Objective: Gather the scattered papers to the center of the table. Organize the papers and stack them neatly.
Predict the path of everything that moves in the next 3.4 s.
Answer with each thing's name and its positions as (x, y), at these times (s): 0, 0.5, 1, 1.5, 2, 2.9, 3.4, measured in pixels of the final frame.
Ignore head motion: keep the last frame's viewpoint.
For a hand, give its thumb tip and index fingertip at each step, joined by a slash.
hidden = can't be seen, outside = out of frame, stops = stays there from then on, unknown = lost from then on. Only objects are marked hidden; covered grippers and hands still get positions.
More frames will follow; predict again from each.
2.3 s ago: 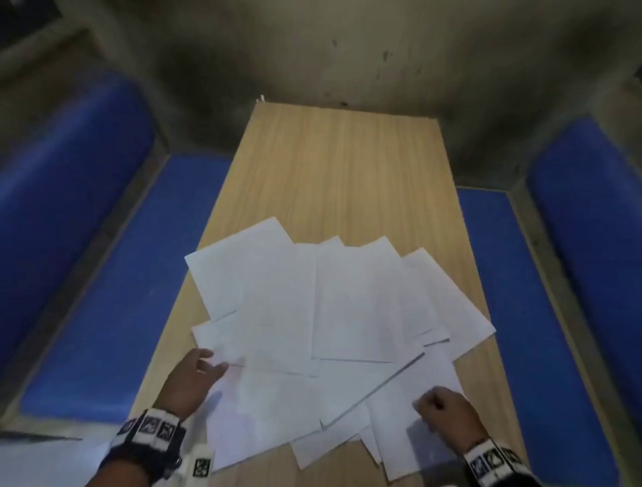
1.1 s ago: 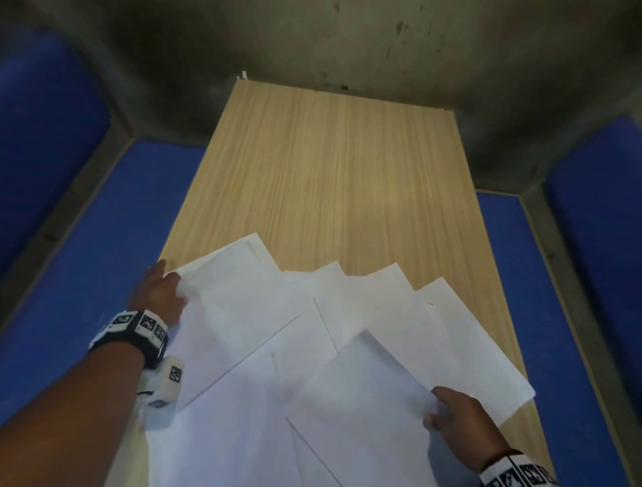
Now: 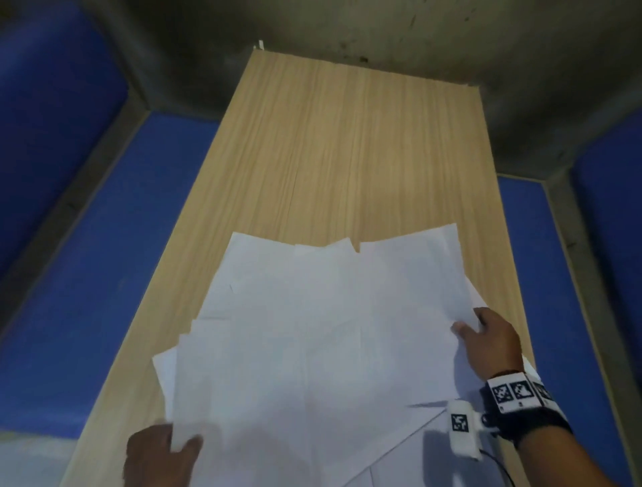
white paper sheets: (311, 367) (334, 402) (320, 399) (282, 399) (350, 391) (334, 407) (314, 396)
left hand: (209, 433)/(198, 444) (190, 450)/(170, 437) (211, 473)/(196, 462) (138, 437)/(131, 413) (230, 409)/(236, 372) (299, 429)/(288, 403) (286, 425)/(272, 435)
right hand: (459, 323)/(462, 319) (482, 448)/(486, 440) (408, 403)/(422, 399) (466, 434)/(471, 423) (462, 409)/(448, 362) (366, 424)/(377, 403) (397, 415)/(382, 386)

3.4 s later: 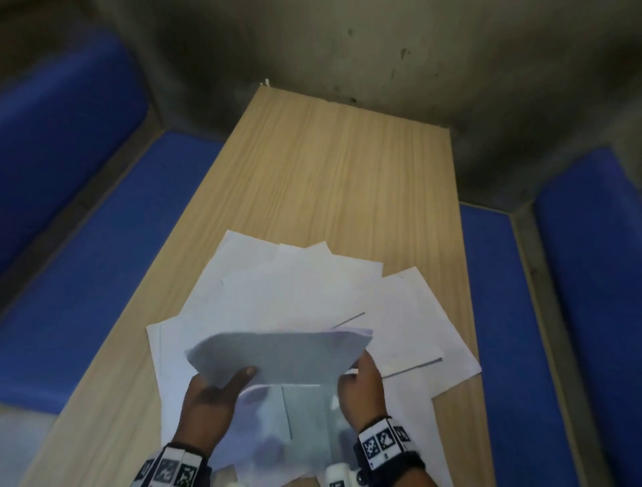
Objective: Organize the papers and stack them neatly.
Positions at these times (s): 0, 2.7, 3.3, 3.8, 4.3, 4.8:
white paper sheets: (281, 356) hidden (188, 326) (151, 343) (174, 360) (215, 359)

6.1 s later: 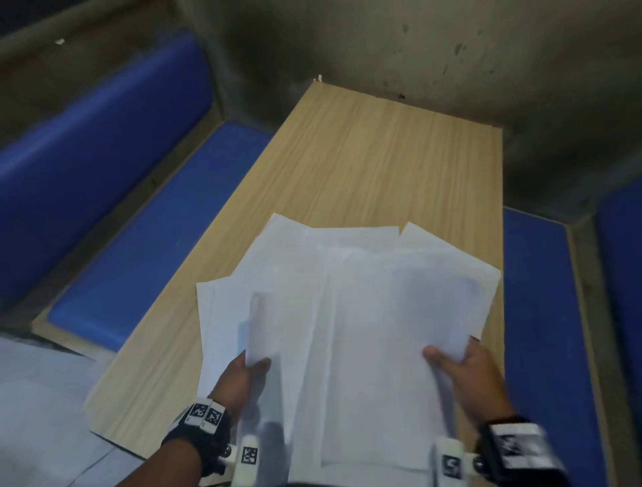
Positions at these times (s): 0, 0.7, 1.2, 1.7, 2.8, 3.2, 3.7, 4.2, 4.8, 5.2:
white paper sheets: (356, 362) (317, 373) (327, 298) (305, 321) (324, 305) (303, 314) (314, 312) (316, 303) (307, 314) (183, 250)
left hand: (273, 355)/(272, 356) (295, 355)/(284, 348) (267, 308)/(270, 295) (276, 327)/(264, 311) (273, 326)/(268, 303) (276, 328)/(276, 307) (277, 323)/(266, 304) (274, 304)/(271, 290) (273, 330)/(264, 318) (186, 283)/(176, 280)
right hand: (423, 352)/(430, 338) (353, 369)/(359, 373) (362, 338)/(380, 306) (340, 335)/(355, 318) (414, 251)/(403, 247) (321, 265)/(314, 272) (351, 338)/(387, 253) (345, 320)/(358, 297) (335, 338)/(337, 327) (267, 369)/(305, 342)

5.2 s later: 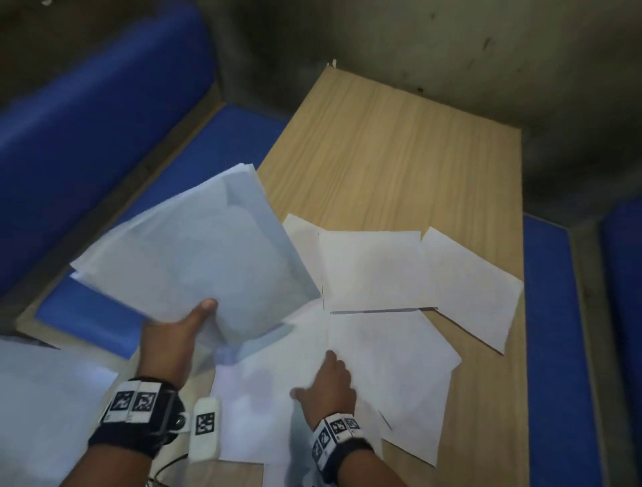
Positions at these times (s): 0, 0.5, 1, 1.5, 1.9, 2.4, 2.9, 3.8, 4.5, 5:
white paper sheets: (206, 261) (193, 291) (200, 288) (187, 294) (193, 290) (186, 288) (180, 295) (262, 318) (339, 366) (335, 362)
left hand: (211, 300)/(197, 294) (198, 322)/(174, 323) (208, 321)/(191, 321) (200, 323)/(184, 319) (203, 325)/(184, 312) (202, 320)/(189, 314) (201, 328)/(188, 331) (273, 332)/(260, 322) (277, 341)/(291, 343) (307, 376)/(303, 354)
right hand: (292, 387)/(329, 356) (354, 389)/(389, 375) (358, 382)/(362, 376) (382, 265)/(381, 255) (371, 257)/(368, 232) (390, 248)/(395, 237) (425, 340)/(437, 327) (548, 352)/(554, 347) (366, 398)/(383, 363) (345, 386)/(360, 351)

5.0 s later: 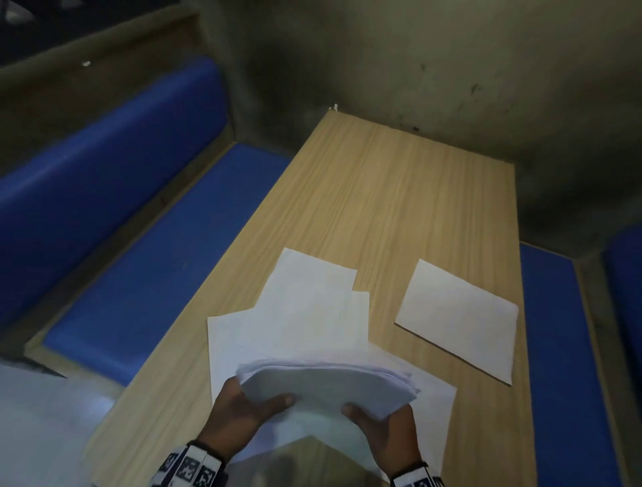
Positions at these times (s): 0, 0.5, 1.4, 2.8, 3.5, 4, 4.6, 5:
white paper sheets: (326, 387) (319, 384) (149, 339) (201, 340) (221, 333) (220, 335) (201, 329) (171, 329)
left hand: (298, 401)/(294, 378) (287, 398)/(280, 379) (154, 369)/(132, 359) (210, 363)/(199, 368) (225, 360)/(214, 362) (234, 363)/(212, 359) (205, 354)/(193, 360) (174, 360)/(163, 360)
right hand: (336, 412)/(350, 375) (326, 406)/(346, 387) (322, 326)/(353, 324) (416, 357)/(419, 344) (433, 326)/(434, 294) (419, 336)/(419, 330) (414, 357)/(420, 333) (438, 333)/(437, 321)

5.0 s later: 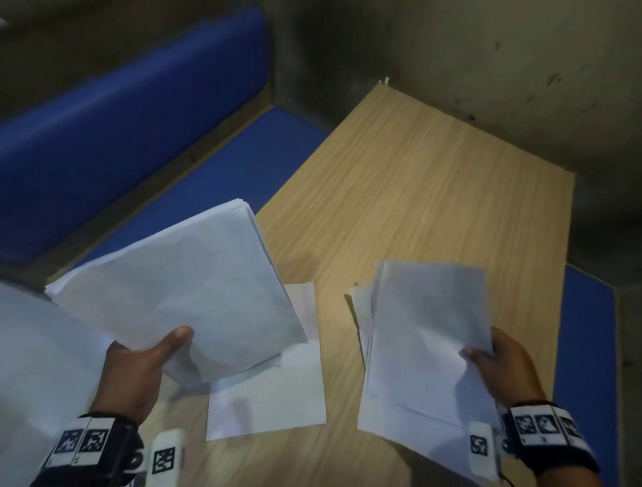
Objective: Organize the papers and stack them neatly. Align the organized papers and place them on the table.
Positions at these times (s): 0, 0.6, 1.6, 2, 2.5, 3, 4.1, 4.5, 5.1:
white paper sheets: (186, 296) (92, 294) (328, 384) (349, 400) (402, 387) (415, 428) (374, 405) (374, 397) (345, 422)
left hand: (186, 329)/(175, 326) (83, 332)/(81, 356) (261, 356)/(253, 338) (305, 352)/(313, 366) (367, 383)/(358, 349) (362, 342)/(356, 364) (352, 419)/(338, 378) (350, 418)/(333, 386) (297, 396)/(311, 380)
right hand: (466, 349)/(468, 336) (298, 357)/(312, 356) (401, 414)/(409, 396) (389, 431)/(406, 406) (418, 411)/(446, 393) (531, 427)/(490, 418) (413, 436)/(414, 424) (407, 448)/(414, 429) (397, 464)/(402, 437)

